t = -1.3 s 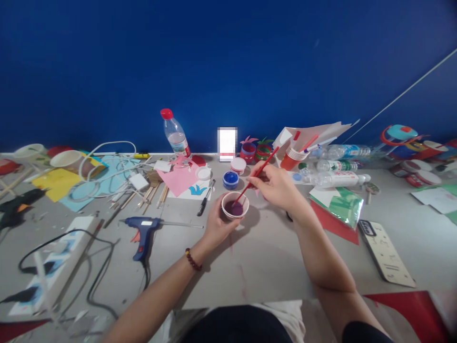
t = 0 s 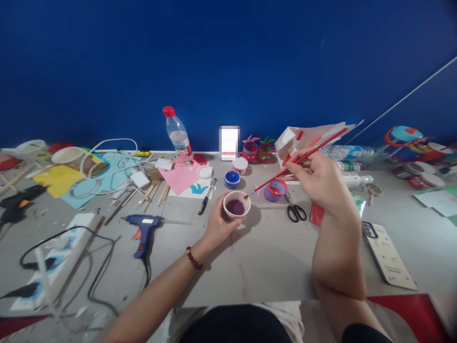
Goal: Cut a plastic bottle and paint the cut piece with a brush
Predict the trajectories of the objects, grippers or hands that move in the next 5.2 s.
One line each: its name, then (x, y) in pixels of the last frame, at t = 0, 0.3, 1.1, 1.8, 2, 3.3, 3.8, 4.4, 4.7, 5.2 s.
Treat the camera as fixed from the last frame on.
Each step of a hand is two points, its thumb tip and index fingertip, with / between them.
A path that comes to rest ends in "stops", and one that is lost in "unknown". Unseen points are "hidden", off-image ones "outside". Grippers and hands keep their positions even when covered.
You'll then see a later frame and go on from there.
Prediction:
right hand: (281, 163)/(289, 162) (286, 162)/(293, 161) (292, 159)/(299, 157) (286, 162)/(295, 158) (287, 162)/(295, 158) (291, 160)/(300, 159) (293, 160)/(302, 159) (285, 158)/(295, 156) (278, 158)/(289, 157) (279, 159)/(290, 158)

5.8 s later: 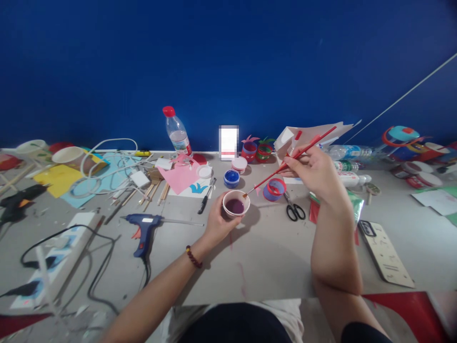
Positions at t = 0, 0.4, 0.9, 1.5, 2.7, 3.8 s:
red paintbrush: (288, 162) (292, 161) (293, 161) (299, 159) (288, 163) (284, 161)
right hand: (281, 158)/(291, 156) (284, 157)/(295, 155) (286, 157)/(296, 155) (292, 154)/(302, 153) (280, 160)/(290, 155) (278, 156)/(287, 154)

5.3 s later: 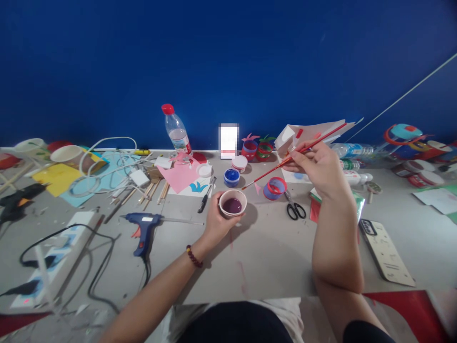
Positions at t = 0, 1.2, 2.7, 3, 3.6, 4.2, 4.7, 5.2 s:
red paintbrush: (292, 157) (283, 166) (289, 166) (294, 163) (282, 165) (284, 164) stops
right hand: (288, 152)/(297, 150) (273, 165)/(285, 162) (283, 163)/(293, 161) (287, 160)/(296, 159) (272, 159)/(286, 157) (276, 159)/(289, 157) (277, 159)/(289, 157) (280, 159)/(292, 155)

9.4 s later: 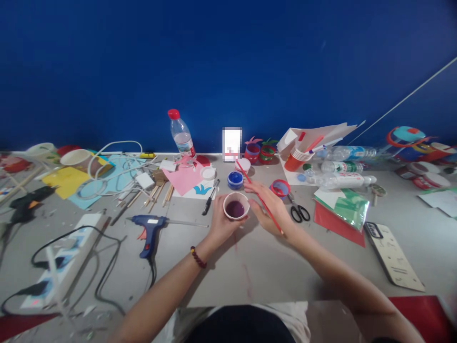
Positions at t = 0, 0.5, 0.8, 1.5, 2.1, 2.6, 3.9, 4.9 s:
white paper cup: (236, 207) (233, 206) (234, 206) (272, 164) (262, 169) (261, 169) (262, 168) (265, 168)
red paintbrush: (259, 197) (252, 199) (249, 193) (291, 149) (275, 155) (274, 155) (272, 153) (246, 190)
left hand: (246, 215)/(235, 198) (244, 214)/(230, 199) (244, 214)/(231, 200) (242, 215)/(227, 191) (241, 215)/(227, 191) (241, 215)/(228, 191) stops
right hand: (249, 199)/(240, 184) (232, 222)/(243, 195) (230, 219)/(242, 192) (264, 171)/(282, 148) (257, 170)/(268, 152) (258, 171)/(266, 153) (262, 174)/(264, 159) (247, 190)/(235, 183)

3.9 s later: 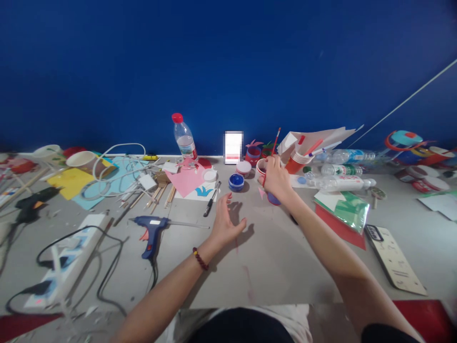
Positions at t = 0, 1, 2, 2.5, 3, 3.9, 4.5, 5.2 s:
red paintbrush: (273, 155) (248, 192) (241, 184) stops
purple painted bottle piece with red rims: (273, 198) (273, 198) (273, 198) (273, 198) (273, 198) (276, 205) (263, 216) (253, 207)
left hand: (243, 218)/(233, 194) (241, 216)/(233, 195) (240, 217)/(234, 195) (241, 216)/(233, 194) (240, 215)/(233, 195) (252, 231)/(238, 194) (255, 240)/(246, 198) (249, 231)/(235, 195)
right hand: (263, 176)/(265, 162) (248, 192)/(237, 185) (244, 185)/(232, 179) (252, 179)/(240, 173) (286, 200)/(295, 183) (287, 190)/(280, 171) (265, 201)/(249, 177) (285, 171)/(265, 158)

